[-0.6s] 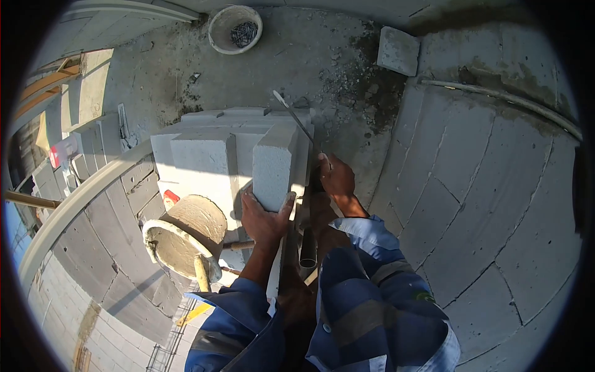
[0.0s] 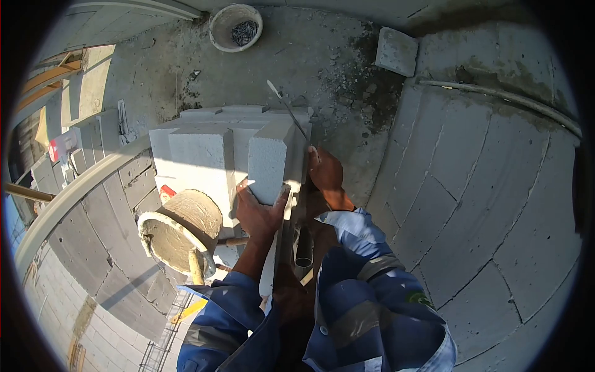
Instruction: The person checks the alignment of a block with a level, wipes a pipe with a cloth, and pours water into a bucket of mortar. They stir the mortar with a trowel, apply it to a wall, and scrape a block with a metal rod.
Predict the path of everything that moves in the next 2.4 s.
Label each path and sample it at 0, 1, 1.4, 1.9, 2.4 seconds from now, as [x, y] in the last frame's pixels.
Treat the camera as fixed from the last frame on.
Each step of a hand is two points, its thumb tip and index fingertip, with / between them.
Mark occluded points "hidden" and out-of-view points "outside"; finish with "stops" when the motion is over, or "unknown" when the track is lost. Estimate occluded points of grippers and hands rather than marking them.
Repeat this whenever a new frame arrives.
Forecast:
thin metal hand saw: [292, 115] [276, 109] [288, 83] [377, 178] [353, 206]
right hand: [310, 151]/[314, 156] [304, 90]/[328, 85] [316, 73]/[344, 63] [365, 193]/[371, 201] [350, 225]/[357, 226]

